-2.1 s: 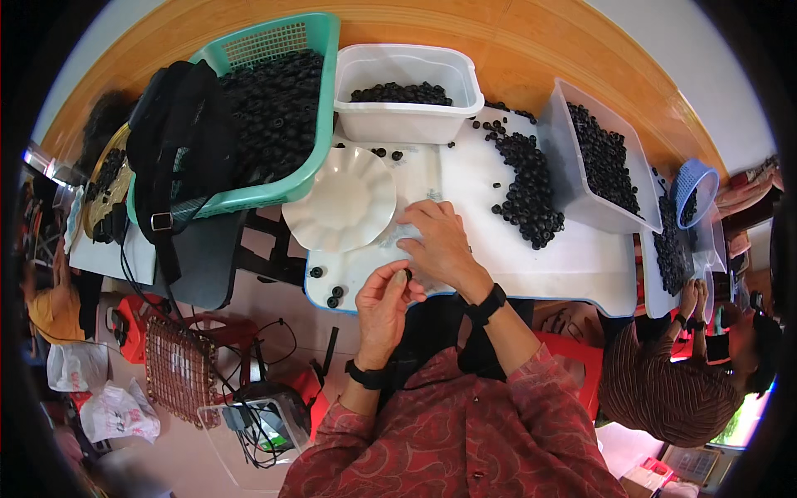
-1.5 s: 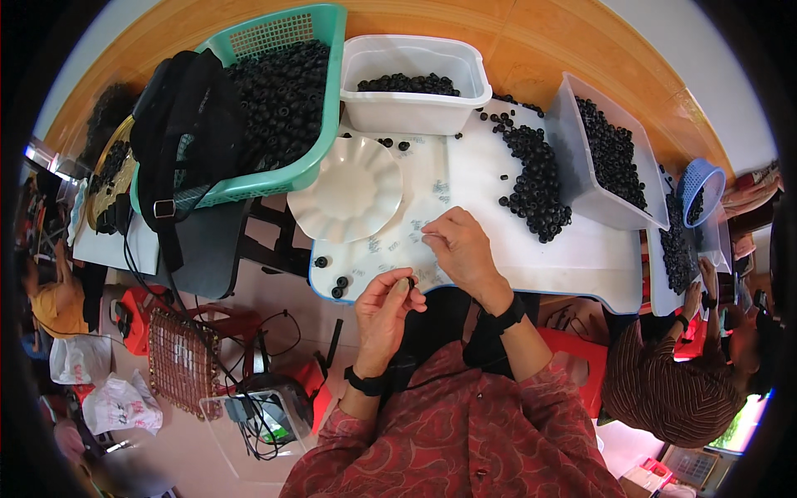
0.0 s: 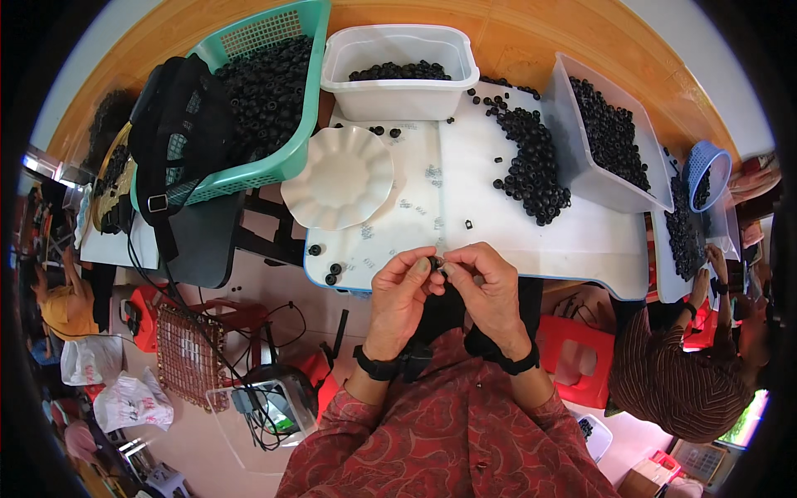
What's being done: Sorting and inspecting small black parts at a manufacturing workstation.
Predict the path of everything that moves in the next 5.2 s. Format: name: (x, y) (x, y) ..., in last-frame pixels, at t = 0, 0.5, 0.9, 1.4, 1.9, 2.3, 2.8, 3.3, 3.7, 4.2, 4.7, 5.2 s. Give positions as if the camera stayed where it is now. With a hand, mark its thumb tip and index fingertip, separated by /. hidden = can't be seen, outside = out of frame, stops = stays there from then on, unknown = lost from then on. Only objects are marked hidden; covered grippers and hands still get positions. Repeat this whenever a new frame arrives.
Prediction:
round black plastic cap: (435, 263) (440, 270) (443, 273) (439, 266) (442, 263) (447, 260) (452, 263) (453, 263) (454, 262) stops
small black plastic insert: (468, 224) (468, 224) (468, 224) (468, 224) (472, 230) (465, 262) (465, 265) (464, 264) (464, 263) (465, 263) (467, 262) hidden
left hand: (423, 264)/(432, 250) (433, 271)/(439, 257) (433, 273)/(443, 263) (427, 264)/(441, 253) (431, 261)/(443, 252) (434, 260)/(445, 248) (440, 262)/(451, 250) (441, 261)/(452, 251) (442, 261)/(453, 251) (446, 261)/(456, 250) (447, 259)/(457, 249) (451, 265)/(459, 251)
right hand: (452, 267)/(451, 259) (454, 272)/(454, 268) (452, 275)/(456, 272) (472, 235)/(479, 224) (478, 237)/(481, 229) (472, 268)/(469, 257) (470, 273)/(469, 261) stops

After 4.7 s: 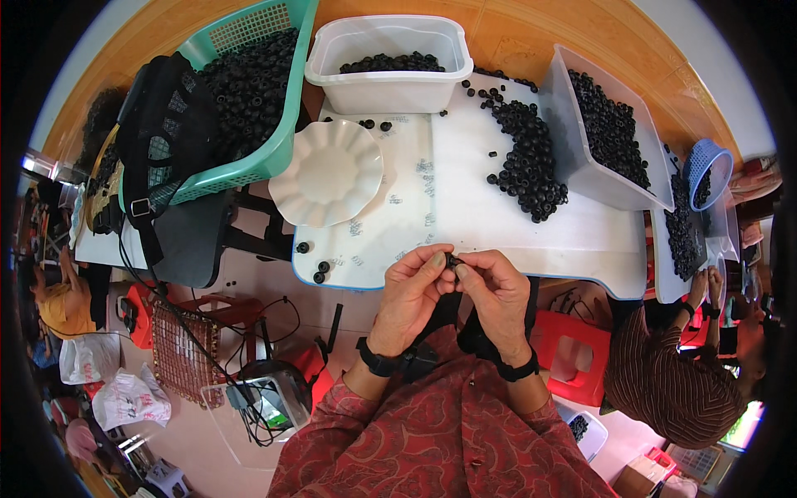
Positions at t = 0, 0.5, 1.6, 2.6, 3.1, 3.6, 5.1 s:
round black plastic cap: (450, 259) (451, 262) (448, 266) (448, 268) (450, 273) (454, 276) (455, 270)
left hand: (437, 257)/(448, 247) (441, 263)/(450, 249) (439, 266)/(446, 253) (445, 272)/(451, 257) stops
right hand: (463, 270)/(463, 260) (460, 273)/(461, 264) (458, 281)/(460, 271) (455, 283)/(459, 274) (455, 285)/(460, 270) (451, 291)/(452, 258) (449, 288)/(453, 257)

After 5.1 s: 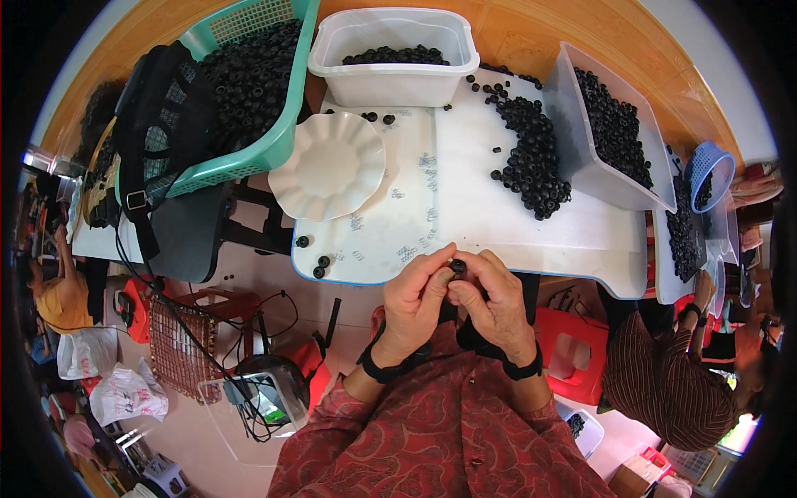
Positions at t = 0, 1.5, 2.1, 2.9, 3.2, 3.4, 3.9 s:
round black plastic cap: (458, 266) (487, 265) (521, 274) (536, 279) (529, 276) stops
left hand: (446, 270)/(450, 244) (484, 272)/(486, 254) (508, 273)/(519, 257) (525, 277)/(534, 265) (519, 275)/(529, 264) stops
right hand: (452, 285)/(456, 253) (498, 280)/(501, 270) (536, 287)/(533, 275) (546, 289)/(546, 278) (542, 286)/(542, 276) stops

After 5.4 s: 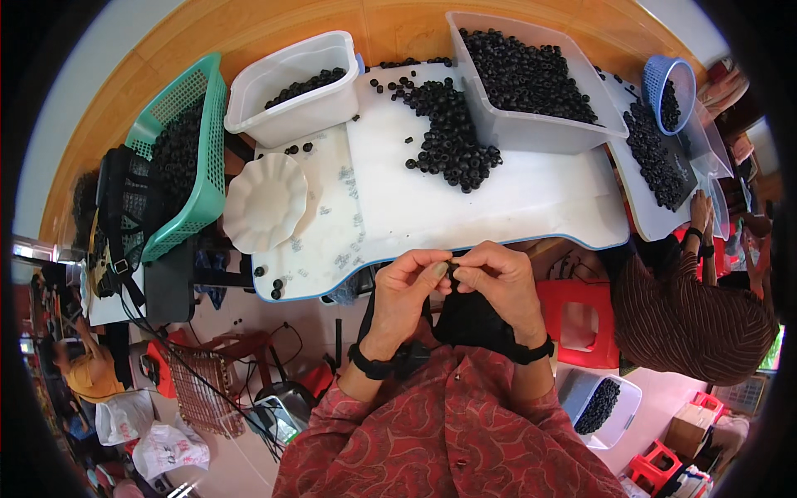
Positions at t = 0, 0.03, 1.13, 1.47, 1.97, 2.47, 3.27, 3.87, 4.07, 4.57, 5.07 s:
round black plastic cap: (451, 268) (450, 268) (443, 272) (444, 272) (439, 282) (440, 278) (435, 269) stops
left hand: (439, 265)/(445, 255) (439, 267)/(446, 257) (434, 267)/(438, 250) (443, 301)/(445, 256) (445, 312)/(439, 260) (446, 300)/(440, 257) (428, 273)/(434, 255) (422, 273)/(430, 256) (422, 271)/(431, 259) (423, 269)/(424, 248) (428, 282)/(430, 251)
right hand: (460, 273)/(460, 263) (459, 276)/(459, 264) (444, 285)/(439, 260) (441, 286)/(445, 264) (436, 295)/(438, 273) (437, 292)/(440, 271) (444, 282)/(447, 272) (443, 279)/(443, 273) (445, 278)/(446, 266) (431, 285)/(427, 251) (428, 284)/(427, 259)

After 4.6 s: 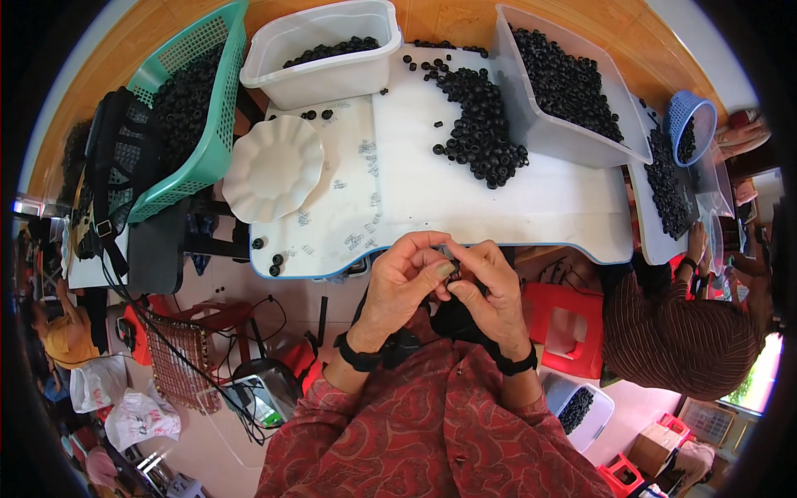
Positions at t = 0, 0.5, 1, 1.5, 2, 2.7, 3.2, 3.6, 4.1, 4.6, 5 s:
round black plastic cap: (455, 269) (452, 267) (454, 273) (451, 267) hidden hidden (431, 257) (424, 257) (419, 260) (387, 249) (364, 242)
small black plastic insert: hidden hidden hidden hidden hidden hidden (439, 252) (438, 247) (434, 234) (433, 223) (432, 214)
left hand: (444, 263)/(447, 240) (448, 277)/(453, 244) (454, 306)/(454, 252) (457, 289)/(453, 248) (446, 279)/(454, 258) (437, 274)/(441, 262) (423, 257)/(431, 246) (417, 260)/(427, 243) (413, 261)/(422, 249) (393, 240)/(395, 229) (374, 242)/(368, 224)
right hand: (452, 280)/(454, 245) (448, 280)/(452, 253) (446, 286)/(454, 258) (450, 279)/(447, 257) (458, 267)/(443, 271) (453, 256)/(447, 273) (453, 248)/(442, 247) (452, 243)/(440, 244) (444, 234)/(445, 233) (444, 211)/(447, 209) (453, 218)/(456, 206)

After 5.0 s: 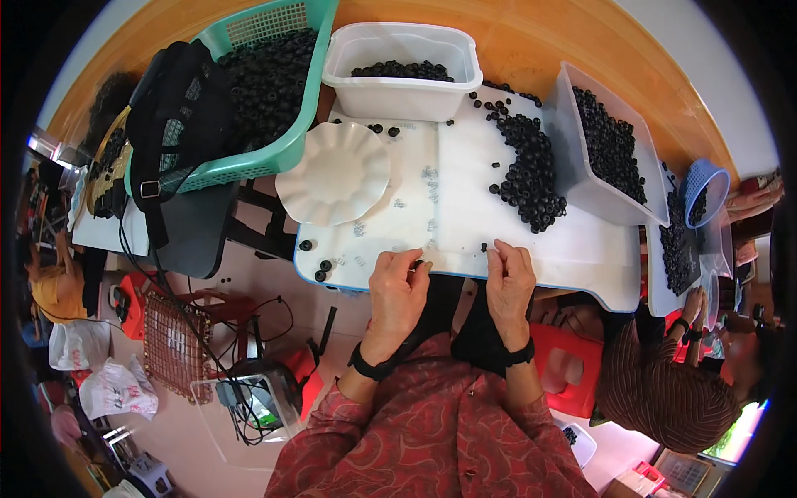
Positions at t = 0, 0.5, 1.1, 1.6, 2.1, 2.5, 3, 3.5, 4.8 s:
round black plastic cap: (417, 264) (450, 247) (487, 228) (491, 225) (495, 221) (495, 221) (495, 221) hidden hidden
white scalloped plate: (333, 173) (333, 173) (333, 173) (333, 173) (333, 173) (330, 174) (344, 168) (488, 198) (538, 248)
left hand: (423, 265)/(420, 247) (448, 273)/(449, 259) (375, 253)/(373, 236) (407, 253)/(400, 232) (384, 261)/(384, 237) (384, 268)/(389, 246) (385, 261)/(392, 245) (386, 240)/(385, 220) (390, 161)/(391, 147)
right hand: (495, 254)/(499, 244) (459, 277)/(457, 261) (488, 234)/(492, 223) (478, 230)/(479, 218) (425, 215)/(421, 207) (374, 187)/(395, 186) (389, 184)/(394, 196) (532, 236)/(529, 235) (565, 287)/(562, 285)

